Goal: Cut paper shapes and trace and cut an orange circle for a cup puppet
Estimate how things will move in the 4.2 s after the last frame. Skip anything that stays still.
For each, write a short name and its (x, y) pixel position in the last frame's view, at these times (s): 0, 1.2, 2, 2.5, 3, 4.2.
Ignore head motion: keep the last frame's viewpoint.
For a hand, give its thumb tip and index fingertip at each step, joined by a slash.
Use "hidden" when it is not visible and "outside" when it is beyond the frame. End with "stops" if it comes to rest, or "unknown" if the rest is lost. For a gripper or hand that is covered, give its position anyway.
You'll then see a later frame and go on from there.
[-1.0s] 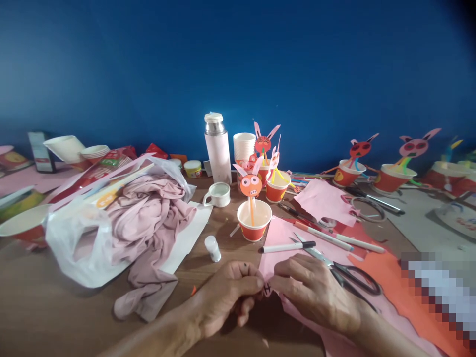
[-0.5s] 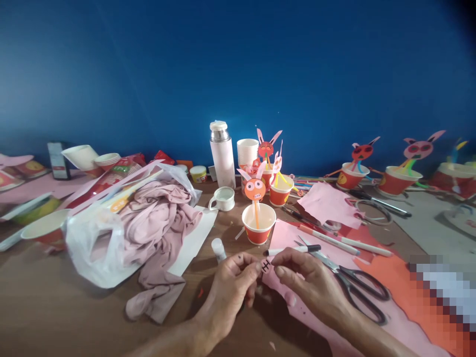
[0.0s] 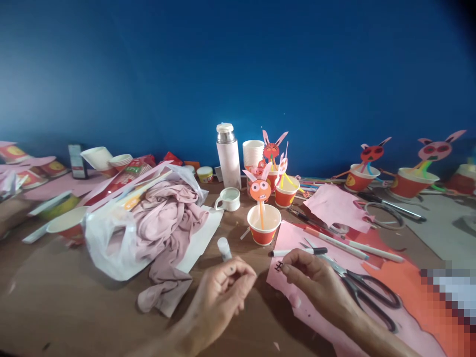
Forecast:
small pink paper paw with black marks: hidden (275, 280) (249, 240) (243, 239) stops
small white glue stick: (225, 249) (221, 213) stops
left hand: (254, 272)/(253, 284) (222, 223)/(220, 212) (240, 244)/(245, 241) (239, 248)/(241, 244) (240, 246)/(242, 245) (243, 240)/(242, 248)

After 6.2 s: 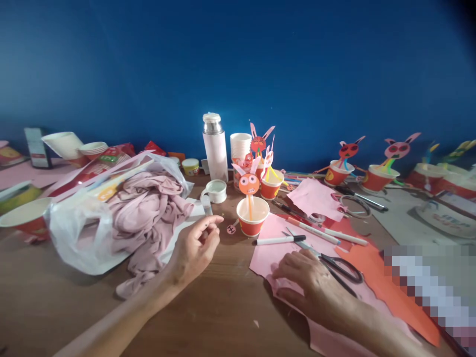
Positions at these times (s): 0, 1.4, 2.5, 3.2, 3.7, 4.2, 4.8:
paper cup puppet with orange rabbit face: (252, 216) (252, 216) (252, 216) (254, 219) (265, 217) (248, 215) (248, 215)
small pink paper paw with black marks: (231, 229) (231, 229) (231, 229) (234, 229) (230, 220) (226, 212) (226, 212)
small pink paper paw with black marks: hidden (285, 281) (293, 213) (284, 205) (284, 203) (276, 210) (266, 218)
left hand: (217, 231)/(222, 224) (281, 278)/(284, 283) (288, 196)/(292, 204) (278, 220)/(283, 207) (292, 227)/(295, 215) (275, 246)/(273, 233) (271, 246)/(265, 229)
right hand: (279, 286)/(272, 281) (294, 271)/(285, 275) (295, 214)/(299, 222) (284, 204)/(281, 203) (284, 203)/(280, 202) unknown

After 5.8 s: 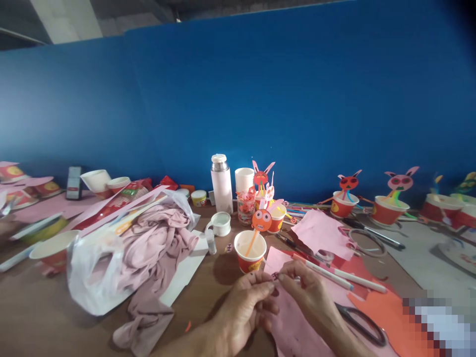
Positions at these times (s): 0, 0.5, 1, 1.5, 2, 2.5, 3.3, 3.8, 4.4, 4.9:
small pink paper paw with black marks: (275, 277) (272, 278) (273, 293) (272, 265) (268, 267) (268, 269) hidden hidden hidden (274, 267)
left hand: (276, 284)/(271, 283) (274, 281)/(271, 283) (276, 298)/(272, 293) (273, 294)/(272, 270) (276, 292)/(276, 271) (276, 291)/(277, 273) (277, 288)/(278, 281) (277, 290)/(278, 292) (274, 294)/(278, 283) (261, 277)/(264, 275)
right hand: (281, 274)/(282, 284) (279, 276)/(277, 284) (280, 290)/(279, 297) (278, 261)/(281, 270) (275, 262)/(277, 272) (273, 263)/(275, 271) (278, 267)/(271, 253) (278, 266)/(271, 252) (278, 266)/(273, 253) (281, 262)/(276, 253)

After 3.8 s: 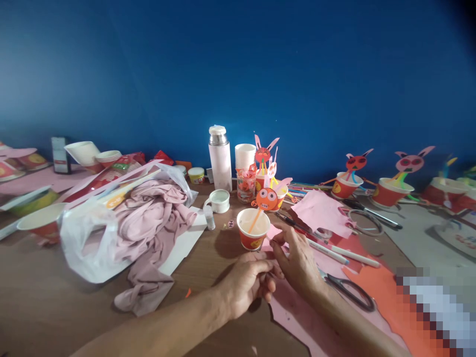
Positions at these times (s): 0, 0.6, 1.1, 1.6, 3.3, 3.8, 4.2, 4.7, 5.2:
paper cup puppet with orange rabbit face: (253, 229) (253, 229) (253, 229) (255, 229) (244, 225) (248, 235) (249, 237) (250, 233) (247, 231)
small pink paper paw with black marks: hidden hidden (273, 243) (273, 243) hidden (270, 238) (271, 240) (269, 235) (268, 234)
left hand: (276, 264)/(277, 265) (273, 267)/(276, 257) (261, 252)/(264, 250) (254, 238)/(242, 204) (251, 232)/(236, 207) (250, 244)/(235, 217) (255, 246)/(238, 218) (250, 244)/(238, 213) (248, 243)/(230, 207)
right hand: (277, 242)/(271, 229) (277, 242)/(273, 230) (281, 238)/(276, 229) (283, 236)/(278, 229) (297, 247)/(293, 238) unknown

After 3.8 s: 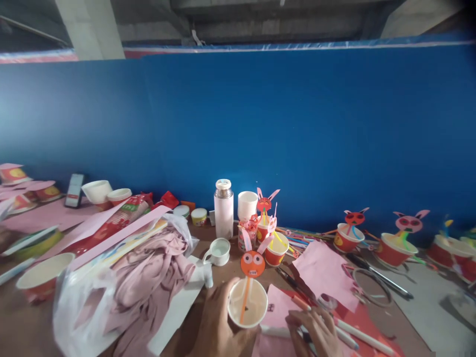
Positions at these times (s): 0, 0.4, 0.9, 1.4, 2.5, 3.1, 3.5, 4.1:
small pink paper paw with black marks: (230, 289) (230, 289) (230, 289) (230, 289) (230, 289) (230, 289) (226, 297) (220, 311)

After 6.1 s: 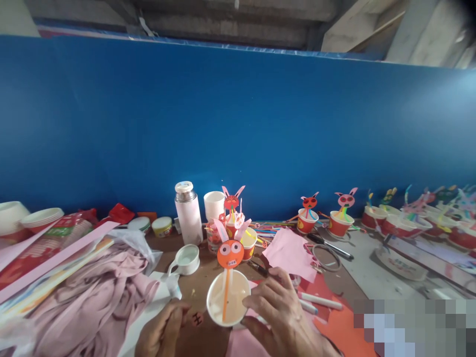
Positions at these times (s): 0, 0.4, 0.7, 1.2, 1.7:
paper cup puppet with orange rabbit face: (228, 298) (245, 287) (279, 249) (281, 224) (289, 225)
small pink paper paw with black marks: (197, 318) (213, 303) hidden hidden hidden
right hand: (246, 310)/(243, 308) (262, 299)/(260, 300) (293, 260)/(292, 259) (290, 226)/(290, 228) (298, 229)/(299, 229)

